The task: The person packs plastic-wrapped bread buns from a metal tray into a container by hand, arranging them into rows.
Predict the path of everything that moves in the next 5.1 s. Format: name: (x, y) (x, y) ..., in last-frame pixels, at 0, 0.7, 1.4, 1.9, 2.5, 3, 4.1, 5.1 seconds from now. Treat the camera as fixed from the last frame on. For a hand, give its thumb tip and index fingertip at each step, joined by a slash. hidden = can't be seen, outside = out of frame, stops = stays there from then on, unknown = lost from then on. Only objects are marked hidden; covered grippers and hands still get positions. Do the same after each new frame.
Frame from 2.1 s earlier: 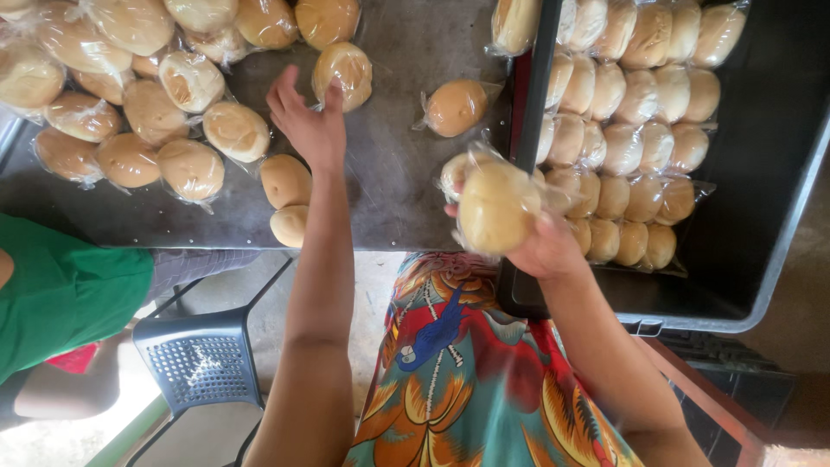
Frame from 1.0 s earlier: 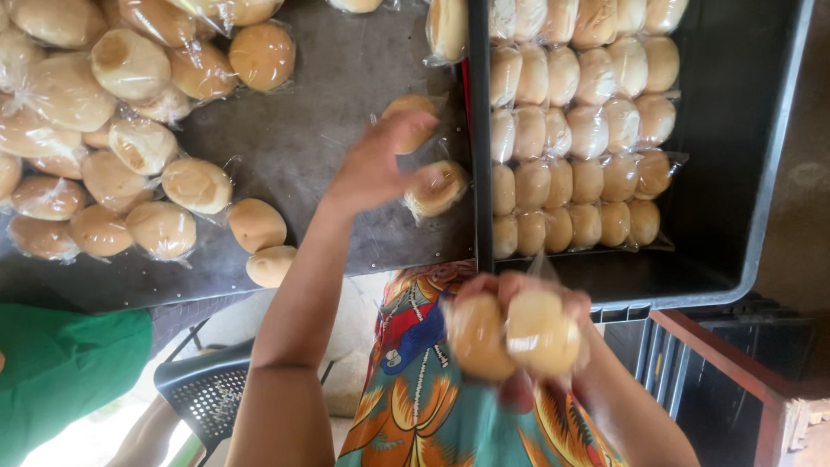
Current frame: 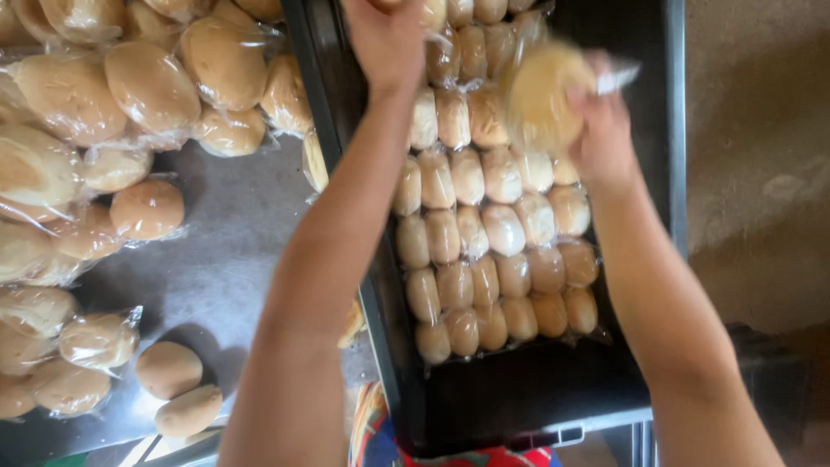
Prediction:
wrapped bread bun: (547, 93) (543, 3) (553, 44) stops
wrapped bread bun: (516, 99) (507, 20) (515, 55) stops
wrapped bread bun: (386, 4) (464, 20) (478, 58) stops
wrapped bread bun: (315, 158) (315, 158) (315, 158) (331, 152) (375, 342) (433, 321) (487, 424) (453, 372)
wrapped bread bun: (350, 322) (350, 322) (350, 322) (350, 322) (363, 321) (374, 321) (430, 386) (400, 390)
wrapped bread bun: (147, 209) (147, 209) (147, 209) (147, 209) (147, 209) (147, 209) (147, 209) (254, 272)
left hand: outside (513, 20)/outside (447, 101)/(427, 65) (351, 177)/(318, 137) (362, 398)/(340, 333) (378, 359)/(341, 324) (310, 353)/(291, 299) (267, 289)/(225, 277)
right hand: (578, 95)/(565, 66) (506, 33)/(530, 11) (515, 149)/(525, 108) (399, 365)/(401, 344) (382, 370)/(386, 313) (462, 338)/(434, 300) (500, 399)/(420, 380) (500, 353)/(422, 355)

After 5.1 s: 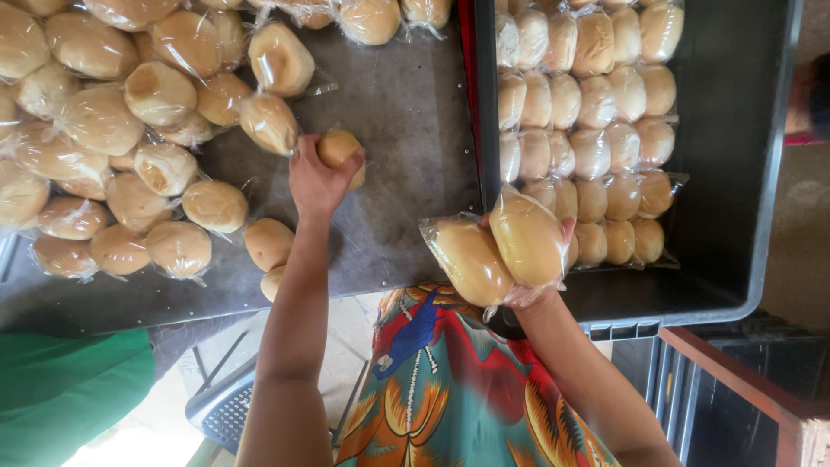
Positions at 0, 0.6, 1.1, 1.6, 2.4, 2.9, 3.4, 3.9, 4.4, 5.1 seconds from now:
wrapped bread bun: (528, 237) (542, 238) (630, 45) hidden hidden outside stops
wrapped bread bun: (469, 259) (484, 265) (589, 73) hidden hidden hidden outside stops
wrapped bread bun: (341, 152) (315, 153) outside outside hidden hidden outside stops
wrapped bread bun: hidden hidden hidden hidden hidden hidden hidden (411, 154) (422, 166) (484, 172)
wrapped bread bun: hidden hidden hidden hidden hidden hidden outside outside (330, 83) (439, 196)
wrapped bread bun: hidden hidden hidden hidden hidden hidden hidden (283, 3) (283, 3) outside
left hand: (358, 156)/(323, 140) (335, 158)/(305, 135) outside outside outside outside unknown
right hand: (578, 220)/(505, 210) (560, 231)/(500, 209) (645, 81)/(651, 31) outside (513, 20)/outside outside (506, 54)/(525, 15) (428, 160)/(431, 129) (452, 193)/(432, 148) (529, 175)/(471, 157)

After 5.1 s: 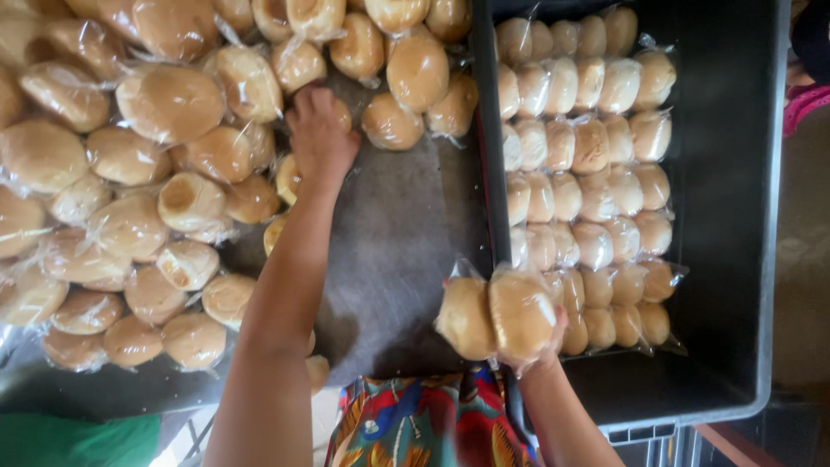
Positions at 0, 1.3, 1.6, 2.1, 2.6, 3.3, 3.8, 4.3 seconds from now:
wrapped bread bun: (523, 315) (650, 8) (651, 7) (653, 5) (641, 1) stops
wrapped bread bun: (469, 318) (612, 15) (613, 14) (615, 14) (606, 7) stops
wrapped bread bun: (332, 117) (579, 16) (573, 10) stops
wrapped bread bun: (418, 70) (418, 70) (418, 70) (418, 70) (418, 70) (446, 243) (468, 302) (489, 293)
wrapped bread bun: (392, 122) (392, 122) (392, 122) (392, 122) (392, 122) (392, 122) (380, 201) (368, 211)
left hand: (353, 135)/(332, 96) (569, 38)/(542, 16) (561, 40)/(519, 30) (561, 42)/(548, 65) (524, 23)/outside (449, 283)/(423, 225) (391, 239)/(392, 179) (323, 212)/(384, 206)
right hand: (563, 305)/(499, 273) (578, 21)/outside (579, 22)/outside (580, 21)/outside (564, 140)/(596, 113) (459, 286)/(474, 243) (475, 332)/(481, 281) (518, 315)/(487, 276)

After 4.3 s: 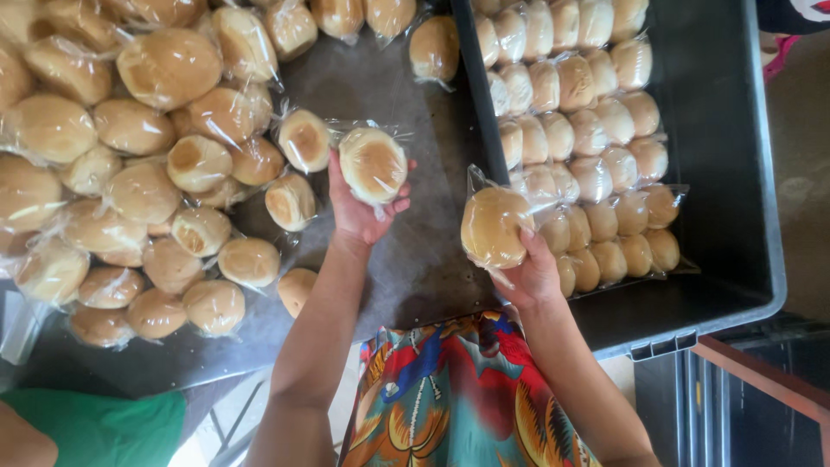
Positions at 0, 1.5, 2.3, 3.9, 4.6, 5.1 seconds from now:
wrapped bread bun: (497, 227) (568, 98) outside outside outside outside
wrapped bread bun: (373, 165) (523, 107) outside outside outside outside
wrapped bread bun: (305, 140) outside hidden outside hidden hidden
wrapped bread bun: hidden hidden hidden hidden (347, 15) (387, 128)
wrapped bread bun: hidden hidden hidden hidden (428, 20) (433, 41)
wrapped bread bun: hidden hidden hidden hidden (365, 117) (406, 191)
left hand: (331, 155)/(389, 147) outside outside outside (358, 48)/outside (386, 141)/(356, 116)
right hand: (526, 231)/(493, 206) (587, 91)/(580, 67) outside outside outside (409, 77)/(426, 33)

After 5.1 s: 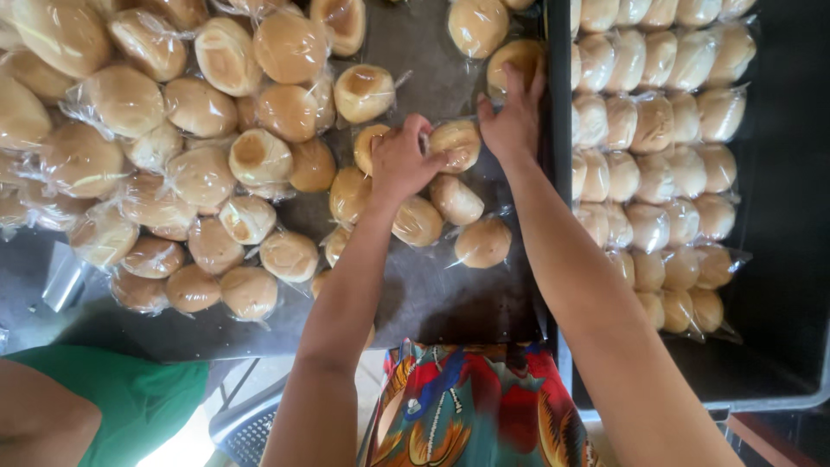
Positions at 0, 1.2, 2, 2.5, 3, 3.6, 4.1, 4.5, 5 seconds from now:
wrapped bread bun: (454, 145) (413, 221) (554, 281) (581, 330) (623, 324) (628, 349) (761, 334) (764, 323) (753, 321)
wrapped bread bun: (516, 67) (523, 188) (624, 322) (651, 373) (654, 362) (689, 368) (802, 331) stops
wrapped bread bun: (482, 243) (482, 243) (482, 243) (482, 243) (482, 243) (500, 246) (694, 310) (701, 324) (705, 326)
left hand: (451, 158)/(426, 130) (409, 225)/(393, 193) (528, 308)/(529, 236) (600, 382)/(574, 292) (607, 394)/(585, 316) (542, 280)/(513, 243) (727, 341)/(679, 293) (717, 355)/(682, 312) (711, 380)/(692, 323)
right hand: (484, 98)/(510, 57) (525, 217)/(548, 164) (660, 340)/(631, 292) (681, 400)/(633, 327) (687, 391)/(641, 332) (737, 378)/(682, 331) (751, 350)/(804, 334) (760, 330)/(777, 301) (705, 344)/(722, 310)

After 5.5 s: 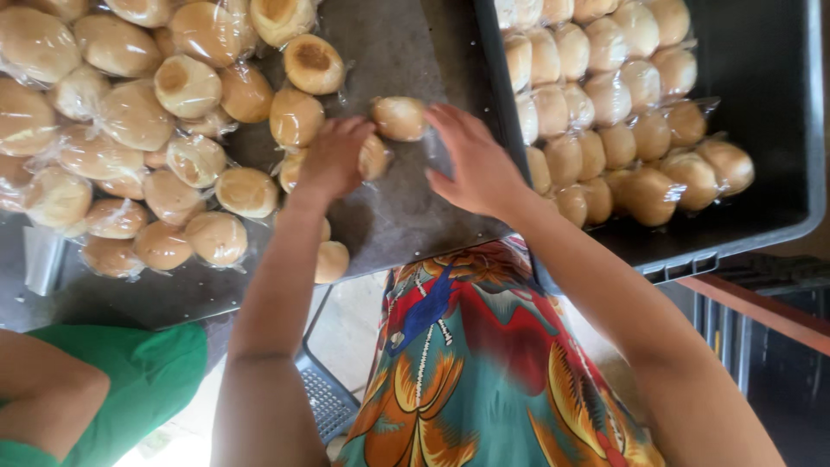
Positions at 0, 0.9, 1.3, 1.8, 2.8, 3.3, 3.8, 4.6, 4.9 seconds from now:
wrapped bread bun: (399, 118) (495, 212) (541, 275) (618, 187) (635, 206) stops
wrapped bread bun: (367, 156) (455, 202) (499, 253) (591, 195) (599, 212) (603, 220) stops
wrapped bread bun: (296, 117) (296, 117) (299, 107) (566, 218) (575, 224) stops
wrapped bread bun: (314, 64) (314, 64) (314, 64) (314, 64) (333, 63) (484, 177) (482, 186) (479, 191) (519, 198)
wrapped bread bun: hidden hidden hidden hidden hidden hidden outside (418, 58) (434, 73)
wrapped bread bun: hidden hidden hidden hidden hidden hidden outside (452, 89) (484, 82)
left hand: (363, 174)/(372, 126) (381, 135)/(357, 120) (323, 102)/(261, 64) (579, 226)/(569, 183) (355, 33)/(325, 2) (455, 135)/(456, 110) outside (425, 69)/(389, 37) (454, 101)/(405, 55)
right hand: (432, 173)/(431, 114) (519, 198)/(481, 186) (575, 269)/(520, 232) (582, 202)/(608, 184) (575, 191)/(590, 181) (498, 164)/(483, 128) (504, 163)/(477, 149) (468, 213)/(499, 170) (534, 209)/(510, 179)

